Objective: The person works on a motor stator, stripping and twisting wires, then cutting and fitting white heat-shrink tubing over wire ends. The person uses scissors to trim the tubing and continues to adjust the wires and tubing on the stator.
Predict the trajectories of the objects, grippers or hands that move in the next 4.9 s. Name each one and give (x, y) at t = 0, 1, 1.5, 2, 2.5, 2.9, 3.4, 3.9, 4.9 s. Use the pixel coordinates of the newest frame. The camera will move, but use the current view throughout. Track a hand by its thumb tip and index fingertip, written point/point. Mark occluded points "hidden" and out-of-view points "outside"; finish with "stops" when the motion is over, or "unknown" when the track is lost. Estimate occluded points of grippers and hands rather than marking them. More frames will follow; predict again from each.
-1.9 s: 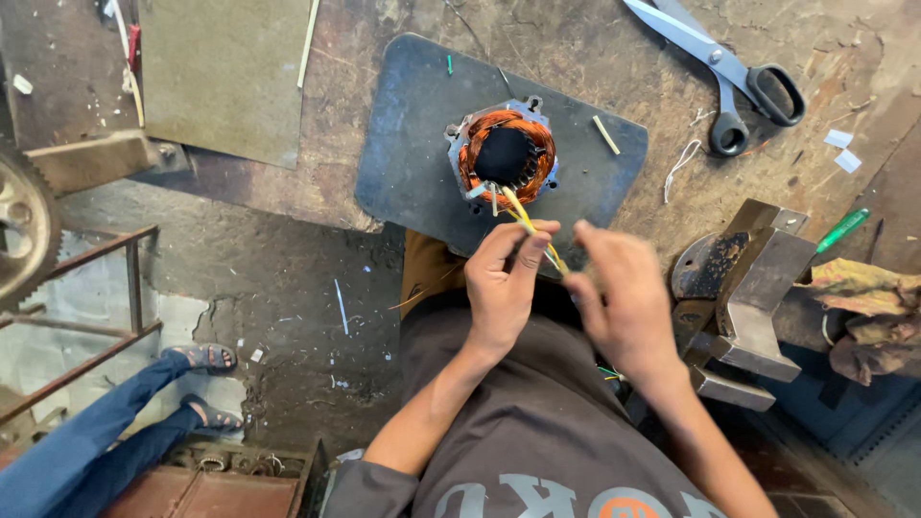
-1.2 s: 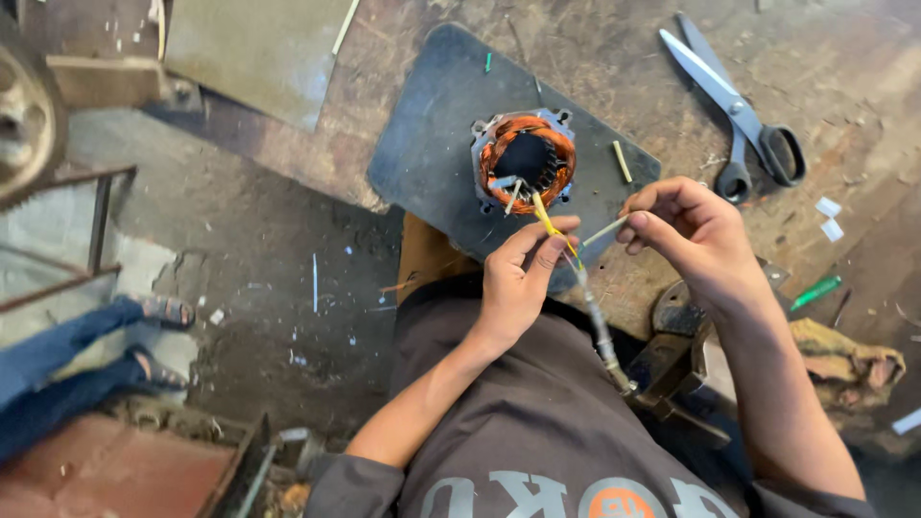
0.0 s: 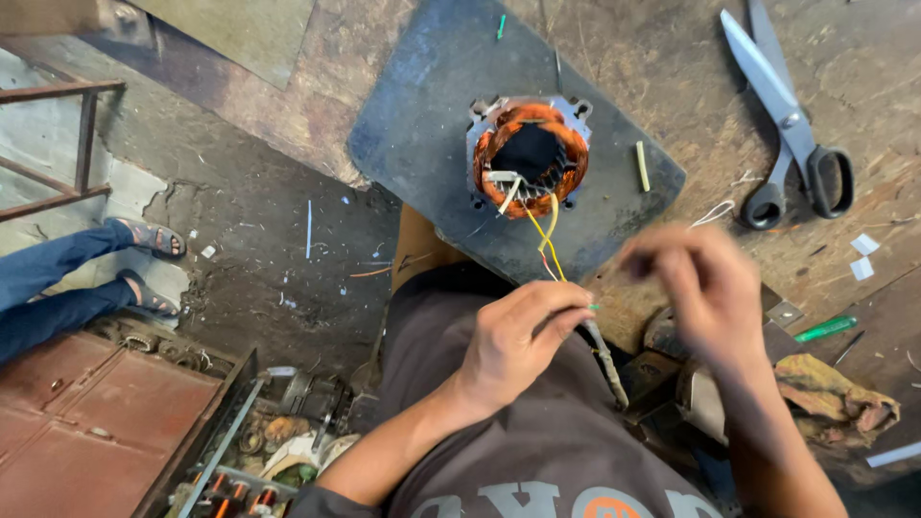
grey cable with yellow, red and green leads: (584, 319) (593, 309) (593, 286) (600, 316) (600, 331) (600, 330) (608, 328) stops
short white tubing piece: (642, 165) (579, 236) (618, 253) (635, 268) (721, 279) (644, 305) (675, 308) (719, 265) (694, 274)
left hand: (583, 314)/(579, 293) (574, 301)/(604, 256) (581, 254)/(583, 222) (605, 288)/(604, 272) (606, 294)/(610, 279) (616, 299)/(614, 280) (615, 299)/(611, 282) (609, 290)/(602, 276) (619, 294)/(609, 278)
right hand: (657, 236)/(650, 231) (583, 253)/(581, 231) (604, 267)/(605, 247) (639, 287)/(629, 260) (698, 275)/(694, 252) (652, 299)/(652, 277) (672, 296)/(672, 275) (717, 269)/(705, 249) (682, 284)/(694, 259)

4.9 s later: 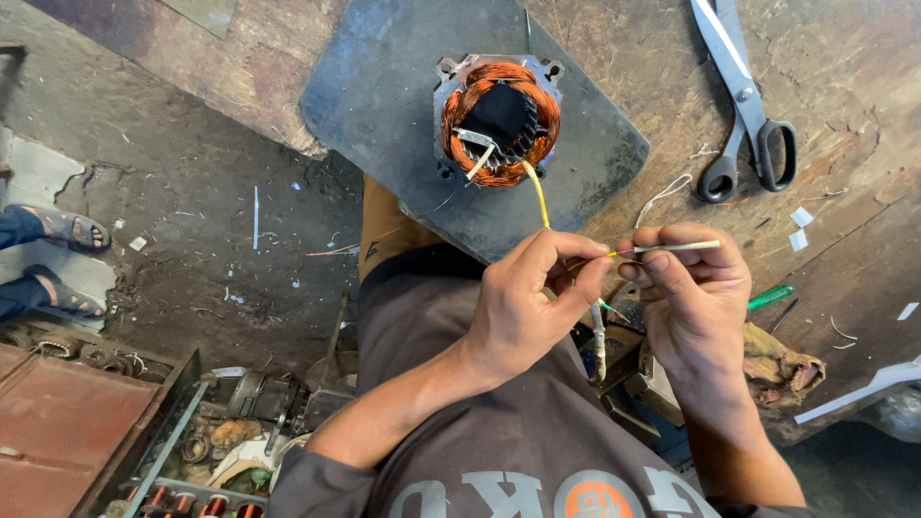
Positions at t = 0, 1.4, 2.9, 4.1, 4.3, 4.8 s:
grey cable with yellow, red and green leads: (594, 305) (578, 303) (586, 301) (548, 271) (541, 267) (565, 271)
short white tubing piece: (676, 248) (644, 256) (596, 260) (542, 276) (534, 269) hidden
left hand: (605, 269)/(594, 253) (594, 279)/(583, 240) (590, 273)/(593, 252) (523, 322)/(535, 305) (524, 306)/(544, 286) (559, 263)/(581, 239)
right hand: (661, 259)/(672, 234) (626, 271)/(623, 249) (661, 247)/(657, 231) (533, 215)/(531, 205) (521, 203)/(515, 200) (590, 246)/(580, 236)

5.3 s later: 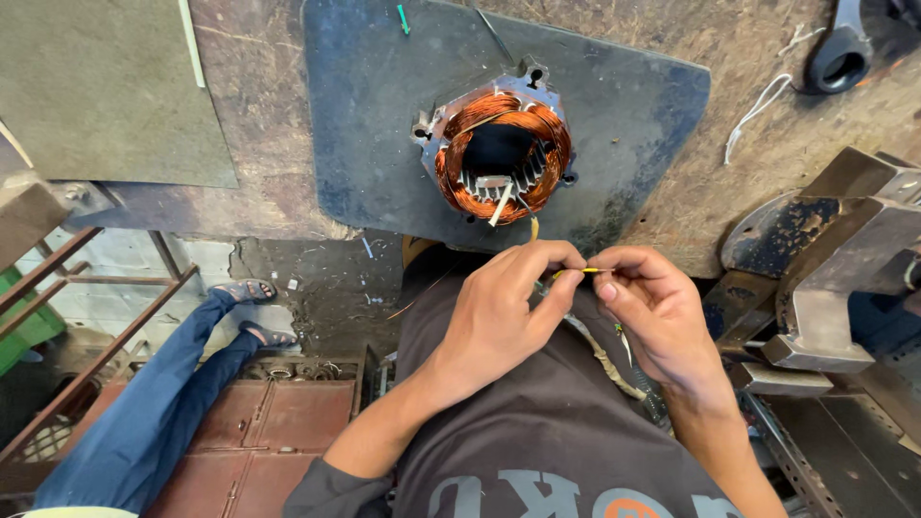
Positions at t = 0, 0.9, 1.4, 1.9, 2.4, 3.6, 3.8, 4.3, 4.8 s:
grey cable with yellow, red and green leads: (567, 318) (558, 322) (561, 326) (559, 329) (562, 334) (570, 344) (571, 347) (572, 341) (570, 353)
left hand: (573, 276)/(572, 257) (571, 279)/(577, 253) (576, 279)/(576, 265) (573, 280)/(573, 268) (572, 284)/(571, 270) (572, 290)/(570, 278) stops
right hand: (607, 289)/(602, 263) (590, 286)/(592, 274) (598, 308)/(599, 293) (592, 316)/(594, 301) (592, 290)/(598, 274) (592, 296)/(600, 282) (587, 290)/(592, 276) (595, 288)/(596, 274) (588, 296)/(590, 280)

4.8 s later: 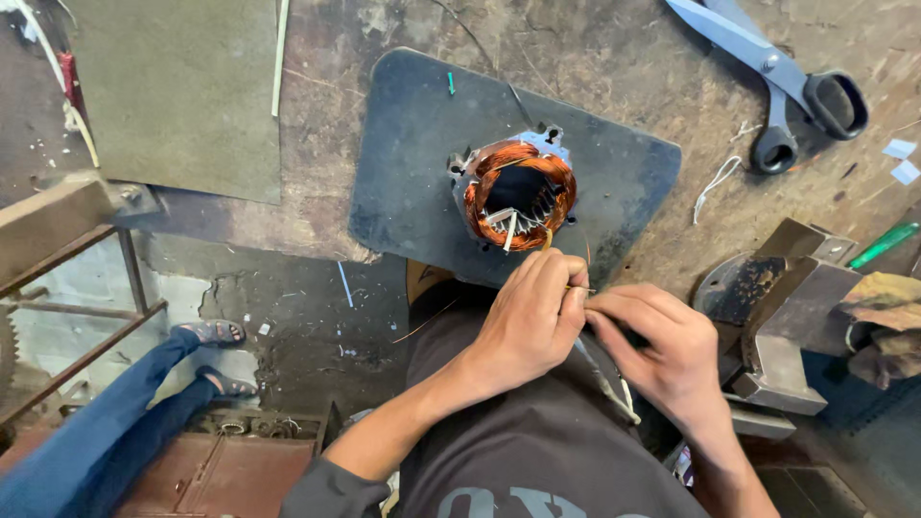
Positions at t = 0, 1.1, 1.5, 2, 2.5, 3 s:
grey cable with yellow, red and green leads: (580, 345) (578, 318) (579, 312) (581, 311) (581, 299) (582, 303)

